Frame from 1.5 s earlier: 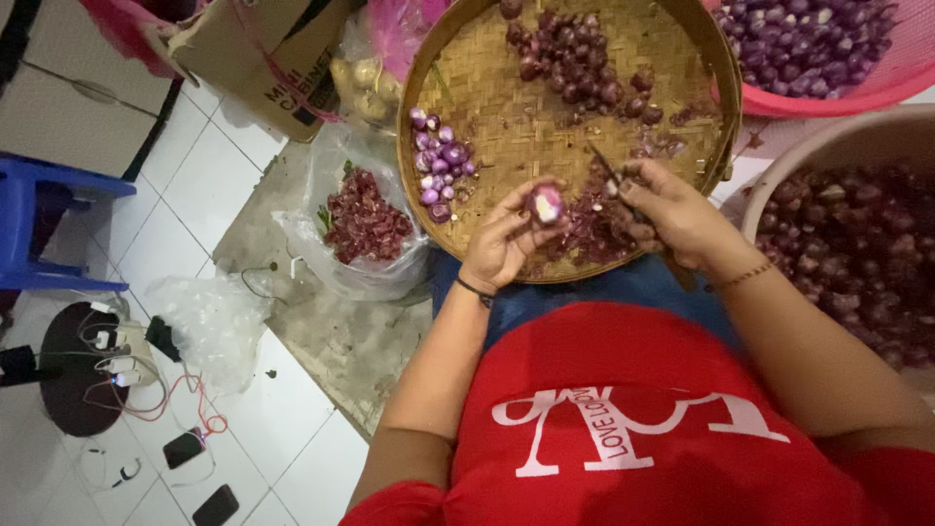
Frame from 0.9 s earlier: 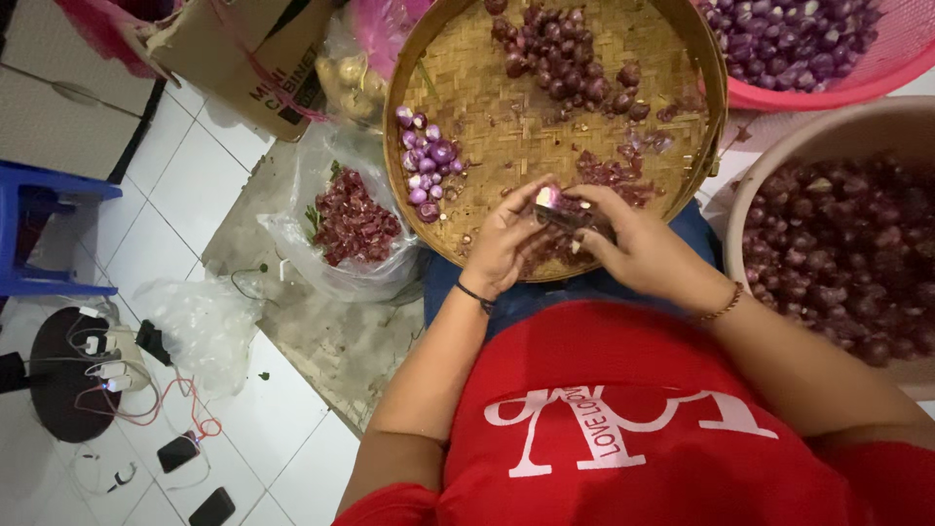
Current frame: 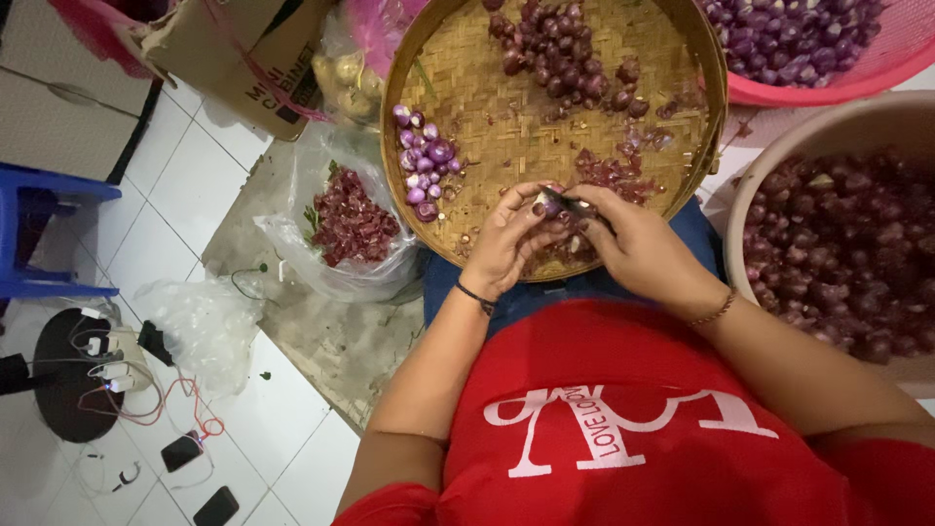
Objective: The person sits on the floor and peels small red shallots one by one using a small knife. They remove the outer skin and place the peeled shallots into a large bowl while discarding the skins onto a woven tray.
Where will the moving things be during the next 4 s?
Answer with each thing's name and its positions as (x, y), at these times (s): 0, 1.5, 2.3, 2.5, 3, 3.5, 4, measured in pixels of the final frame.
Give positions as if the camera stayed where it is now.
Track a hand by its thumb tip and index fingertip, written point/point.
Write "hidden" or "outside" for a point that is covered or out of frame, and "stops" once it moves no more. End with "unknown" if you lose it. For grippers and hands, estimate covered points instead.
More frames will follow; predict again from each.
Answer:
small knife: (567, 205) (562, 203) (590, 191) (608, 184) (563, 219) (580, 207) (606, 185)
left hand: (537, 210)/(547, 189) (552, 220)/(549, 198) (551, 215)/(549, 182) (543, 214)/(542, 181) (550, 225)/(548, 182) (550, 220)/(547, 182) (538, 220)/(538, 184)
right hand: (587, 228)/(573, 193) (579, 226)/(578, 194) (599, 202)/(591, 190) (614, 198)/(606, 178) (582, 239)/(567, 192) (588, 224)/(570, 192) (611, 209)/(596, 175)

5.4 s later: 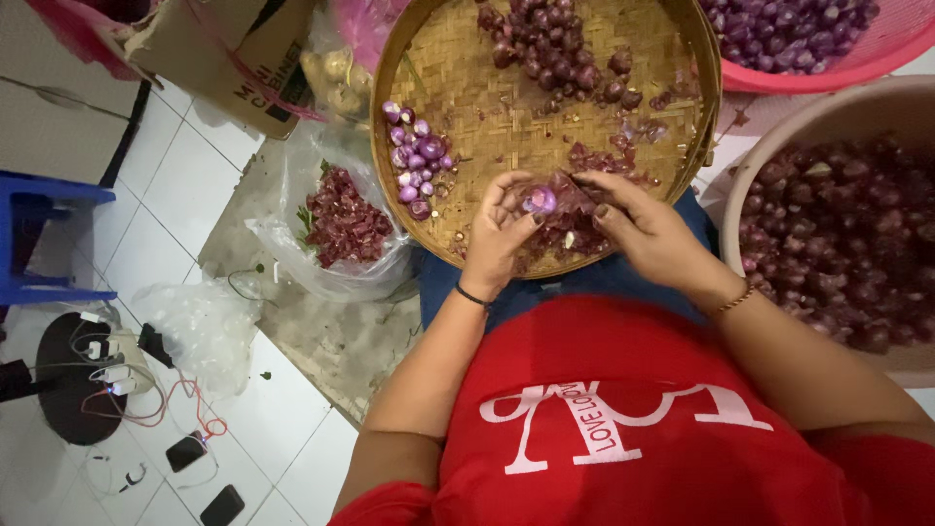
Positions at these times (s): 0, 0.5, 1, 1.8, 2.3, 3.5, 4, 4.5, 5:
small knife: (587, 191) (556, 219) (562, 212) (564, 204) (576, 194) (573, 186) (588, 202) (555, 214) (573, 199)
right hand: (600, 215)/(582, 178) (584, 238)/(578, 202) (579, 233)/(565, 192) (582, 231)/(566, 190) (585, 226)/(569, 187) (592, 211)/(575, 176) (592, 218)/(583, 196) (574, 237)/(556, 192) (586, 218)/(569, 184)

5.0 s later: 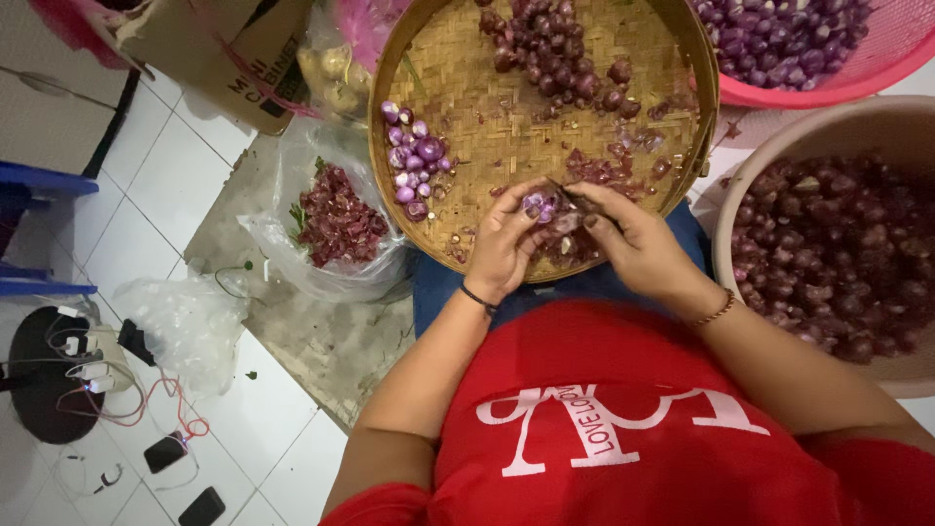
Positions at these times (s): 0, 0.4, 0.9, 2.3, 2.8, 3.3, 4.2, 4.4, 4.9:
small knife: (576, 202) (579, 203) (570, 212) (565, 217) (577, 206) (582, 202) (582, 199) (602, 195) (568, 176)
large red shallot: (538, 205) (537, 205) (541, 209) (546, 210) (545, 216) (552, 217) (534, 192) (508, 189) (528, 201)
left hand: (533, 207)/(544, 182) (530, 206)/(546, 179) (533, 211)/(544, 184) (540, 217)/(546, 194) (541, 226)/(537, 181) (541, 230)/(537, 186) (524, 201)/(524, 176) (501, 197)/(503, 182) (522, 209)/(525, 188)
right hand: (588, 221)/(572, 187) (587, 240)/(573, 188) (589, 237)/(563, 204) (591, 237)/(568, 198) (590, 235)/(567, 194) (593, 224)/(572, 196) (594, 221)/(576, 192) (613, 221)/(594, 184) (564, 220)/(568, 192)

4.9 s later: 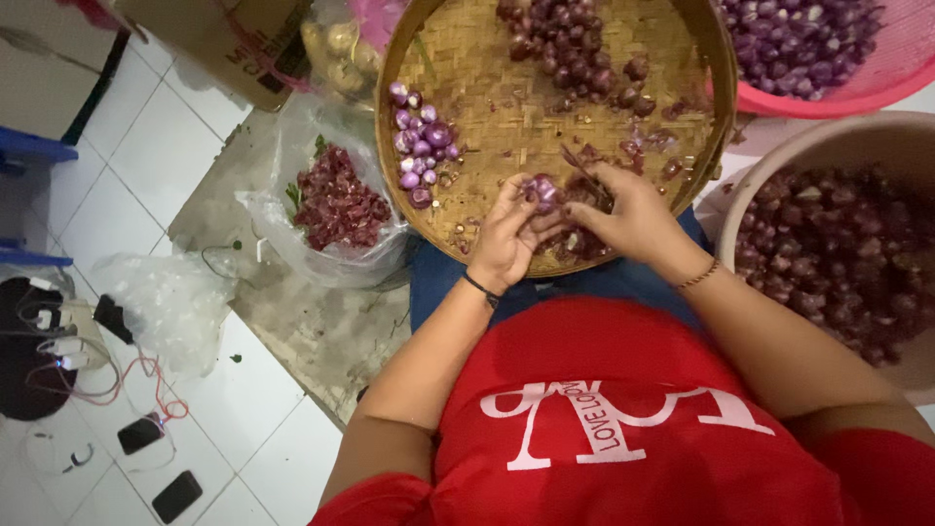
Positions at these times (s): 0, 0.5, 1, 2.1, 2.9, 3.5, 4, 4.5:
small knife: (581, 167) (603, 199) (604, 201) (558, 186) (553, 187) (561, 186) (571, 173) (569, 186)
large red shallot: (541, 190) (489, 196) (449, 135) (447, 173) stops
tiny red shallot: hidden hidden hidden (540, 183) (545, 191) (552, 196) (556, 195) (547, 189)
left hand: (533, 198)/(536, 177) (496, 207)/(495, 182) (462, 152)/(456, 127) (544, 185)/(545, 169) (546, 195)/(545, 181) (549, 198)/(551, 183) (544, 204)/(550, 185) (538, 196)/(534, 177)
right hand: (575, 211)/(580, 183) (616, 231)/(588, 182) (624, 226)/(600, 184) (579, 204)/(576, 165) (576, 210)/(575, 177) (580, 209)/(569, 191) (588, 197)/(580, 177) (589, 213)/(584, 184)

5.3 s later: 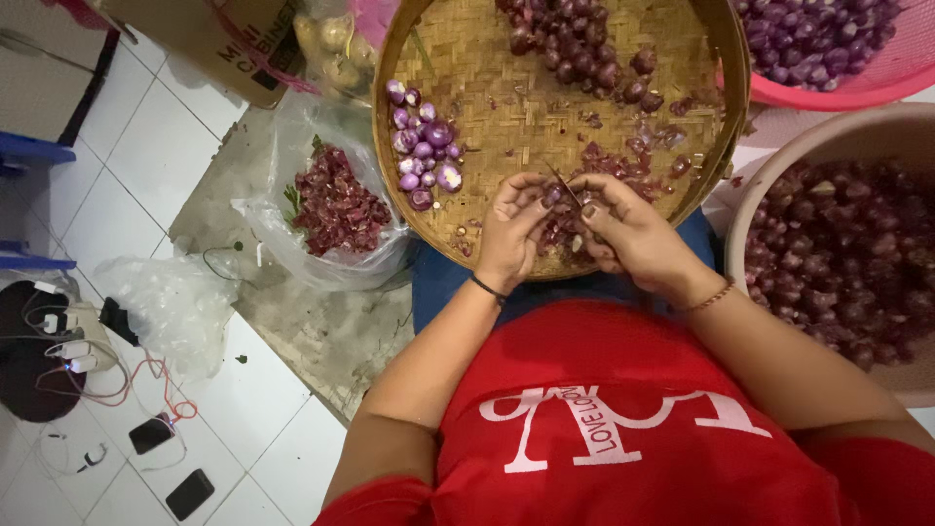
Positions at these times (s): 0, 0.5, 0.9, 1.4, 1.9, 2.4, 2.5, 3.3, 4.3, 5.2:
small knife: (567, 187) (576, 190) (579, 189) (621, 187) (670, 204) (674, 193) (659, 197) (569, 209) (594, 196) (576, 208)
tiny red shallot: (554, 193) (555, 191) (557, 190) (463, 164) hidden hidden hidden hidden hidden hidden
small red shallot: (652, 101) (652, 101) (652, 101) (652, 101) (659, 102) (619, 165) (597, 180) (552, 224) (570, 210) (569, 213)
left hand: (546, 199)/(541, 179) (547, 198)/(543, 181) (546, 195)/(543, 181) (467, 168)/(469, 156) (632, 123)/(658, 99) (621, 177)/(632, 146) (600, 192)/(607, 156) (567, 216)/(565, 202) (560, 213)/(567, 192) (564, 214)/(568, 183)
right hand: (585, 216)/(571, 188) (585, 211)/(576, 183) (588, 210)/(577, 184) (619, 207)/(618, 184) (657, 231)/(657, 200) (691, 216)/(671, 194) (672, 215)/(653, 190) (589, 231)/(584, 195) (600, 214)/(594, 191) (594, 228)/(582, 202)

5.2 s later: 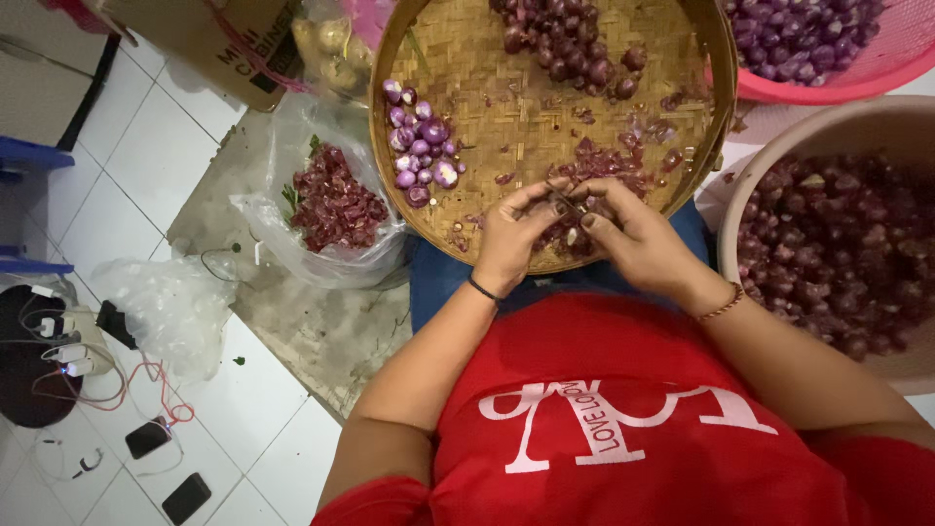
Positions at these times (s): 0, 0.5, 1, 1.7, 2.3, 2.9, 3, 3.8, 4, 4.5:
small knife: (568, 202) (591, 190) (588, 198) (592, 195) (569, 197) (568, 196) (571, 198) (605, 179) (585, 193) (579, 198)
left hand: (556, 208)/(561, 178) (550, 207)/(556, 183) (552, 209)/(557, 183) (553, 206)/(546, 184) stops
right hand: (586, 221)/(574, 195) (600, 208)/(591, 185) (595, 217)/(583, 192) (608, 214)/(598, 186) (589, 224)/(578, 191) (589, 222)/(576, 192) (588, 219)/(576, 189) (606, 205)/(597, 175) (591, 224)/(579, 190) (585, 223)/(573, 194)

